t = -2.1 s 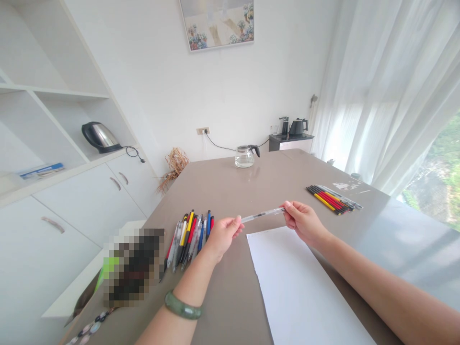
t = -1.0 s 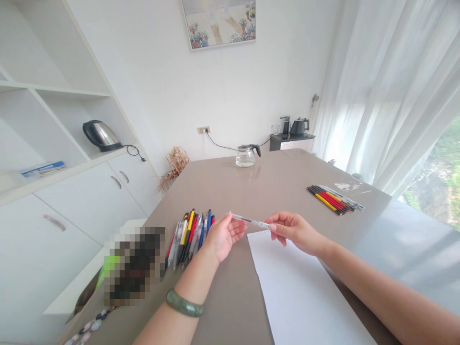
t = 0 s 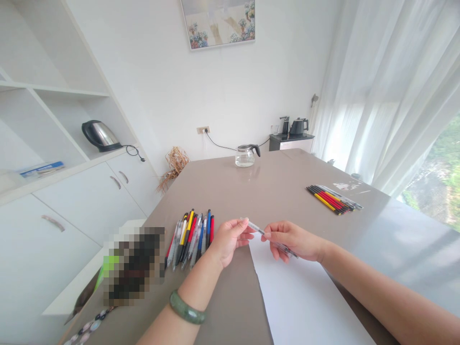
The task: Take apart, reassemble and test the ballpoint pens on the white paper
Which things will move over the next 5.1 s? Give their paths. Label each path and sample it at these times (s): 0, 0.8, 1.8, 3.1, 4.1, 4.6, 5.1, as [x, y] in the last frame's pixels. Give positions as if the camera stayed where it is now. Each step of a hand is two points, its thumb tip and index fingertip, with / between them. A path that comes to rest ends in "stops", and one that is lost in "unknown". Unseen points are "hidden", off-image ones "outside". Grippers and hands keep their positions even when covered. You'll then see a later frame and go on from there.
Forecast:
clear pen barrel: [280, 246] [284, 252] [281, 256] [285, 252] [283, 252] [283, 253] [269, 255]
frosted pen tip section: [253, 226] [244, 221] [242, 217] [232, 225] [232, 224] [231, 227] [230, 231]
pen ink refill: hidden [261, 235] [261, 237] [263, 228] [264, 227] stops
black pen push button: [295, 256] [299, 264] [294, 268] [296, 264] [294, 266] [293, 266] [272, 274]
left hand: [246, 221]/[251, 227] [238, 215]/[244, 218] [238, 214]/[245, 214] [236, 229]/[230, 232] [235, 227]/[230, 233] [238, 223]/[235, 226] [271, 237]/[270, 230]

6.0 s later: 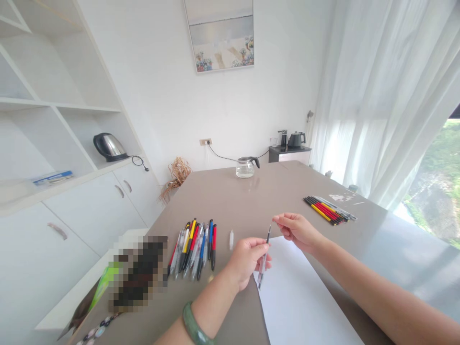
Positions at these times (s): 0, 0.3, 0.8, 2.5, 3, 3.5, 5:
clear pen barrel: [262, 268] [248, 261] [249, 275] [247, 282] [246, 283] [253, 260] [281, 223]
pen ink refill: [268, 236] [246, 231] [239, 242] [265, 229] [263, 227] [253, 228] [253, 228]
small metal spring: [272, 220] hidden hidden [246, 232] stops
black pen push button: [259, 287] [250, 279] [253, 293] [245, 300] [244, 301] hidden [249, 249]
left hand: [270, 244]/[270, 245] [250, 236]/[250, 238] [244, 249]/[246, 251] [252, 254]/[254, 258] [252, 254]/[254, 258] [245, 244]/[246, 247] [248, 252]/[250, 249]
right hand: [276, 218]/[277, 225] [264, 229]/[269, 231] [252, 231]/[254, 232] [262, 220]/[268, 220] [259, 218]/[266, 221] [265, 274]/[262, 265] [291, 226]/[288, 230]

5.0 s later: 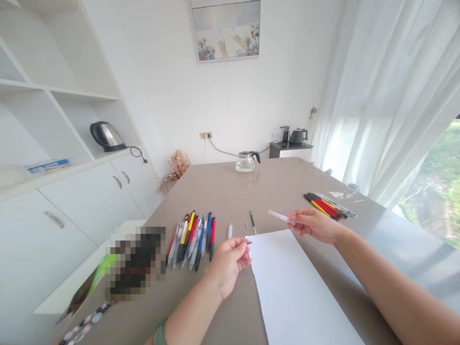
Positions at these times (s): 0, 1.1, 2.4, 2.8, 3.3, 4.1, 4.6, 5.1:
clear pen barrel: [281, 218] [273, 246] [271, 257] [271, 257] [271, 257] [271, 257] [271, 257] [274, 257]
black pen push button: [249, 242] [251, 246] [260, 233] [265, 220] stops
left hand: [248, 245]/[249, 243] [250, 244]/[252, 246] [254, 247]/[257, 250] [252, 249]/[256, 248] [250, 246]/[250, 252] [251, 243]/[259, 256] [252, 247]/[258, 258] [278, 294]/[275, 288]
right hand: [292, 221]/[288, 225] [269, 247]/[275, 250] [266, 230]/[264, 234] [267, 220]/[267, 220] [266, 217]/[266, 216] [276, 221]/[277, 223] [278, 219]/[283, 221] [279, 259]/[276, 261]

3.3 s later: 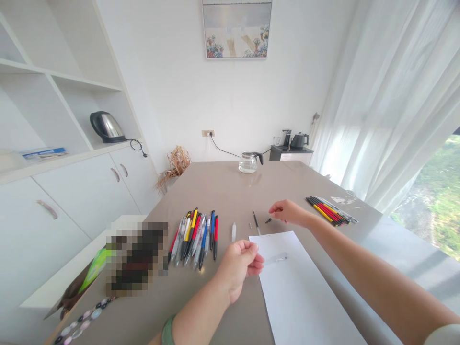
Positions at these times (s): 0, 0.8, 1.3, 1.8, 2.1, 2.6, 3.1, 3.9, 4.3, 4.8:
clear pen barrel: [275, 259] [275, 259] [275, 259] [281, 258] [286, 251] [301, 215] [307, 215] stops
left hand: [259, 246]/[258, 252] [261, 244]/[268, 257] [262, 247]/[267, 258] [288, 296]/[284, 290] [290, 310]/[286, 294] [290, 307]/[286, 294] [289, 315]/[286, 293] [290, 308]/[288, 295] [290, 307]/[288, 295] [290, 304]/[287, 294]
right hand: [272, 218]/[271, 217] [284, 223]/[284, 225] [284, 221]/[288, 224] [287, 261]/[283, 263] [287, 253]/[285, 253] [302, 219]/[308, 223] [299, 224]/[305, 236] [280, 269]/[291, 275] [278, 270]/[289, 277] [326, 212]/[325, 216]

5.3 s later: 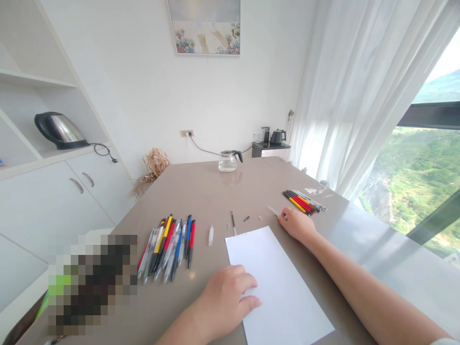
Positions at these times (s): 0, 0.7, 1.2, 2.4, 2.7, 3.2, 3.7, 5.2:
clear pen barrel: [275, 212] [241, 246] [226, 248] [223, 262] [227, 255] [237, 254] [236, 255] [222, 254]
black pen push button: [247, 218] [247, 218] [247, 218] [247, 218] [247, 218] [247, 218] [247, 218] [251, 209]
small clear plastic pen cam: [260, 218] [260, 218] [260, 218] [259, 217] [256, 224] [247, 246] [246, 248] hidden
left hand: [259, 302]/[258, 294] [245, 261]/[245, 250] [227, 242]/[235, 249] [229, 248]/[240, 253] [238, 254]/[248, 255] [244, 260]/[251, 257] [244, 260]/[251, 255] [231, 247]/[240, 248]
right hand: [281, 216]/[285, 220] [253, 256]/[251, 255] [254, 242]/[256, 253] [262, 217]/[263, 221] [256, 224]/[248, 221] [255, 245]/[250, 245] [254, 251]/[246, 245] [256, 211]/[254, 209]

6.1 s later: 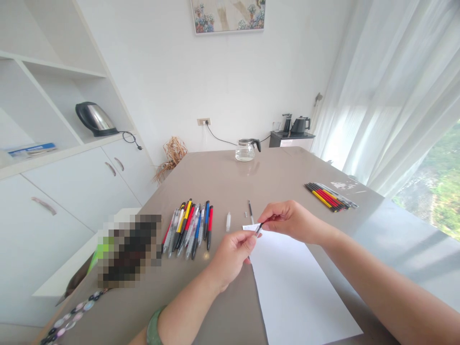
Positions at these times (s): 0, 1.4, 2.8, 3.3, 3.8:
clear pen barrel: [253, 239] [252, 239] [245, 241] [239, 235] [240, 237]
left hand: [257, 238]/[263, 234] [254, 235]/[258, 251] [244, 229]/[257, 236] [238, 226]/[247, 229] [238, 227]/[247, 230]
right hand: [266, 227]/[261, 227] [265, 226]/[261, 227] [264, 223]/[258, 221] [265, 207]/[266, 209] [255, 213]/[258, 213]

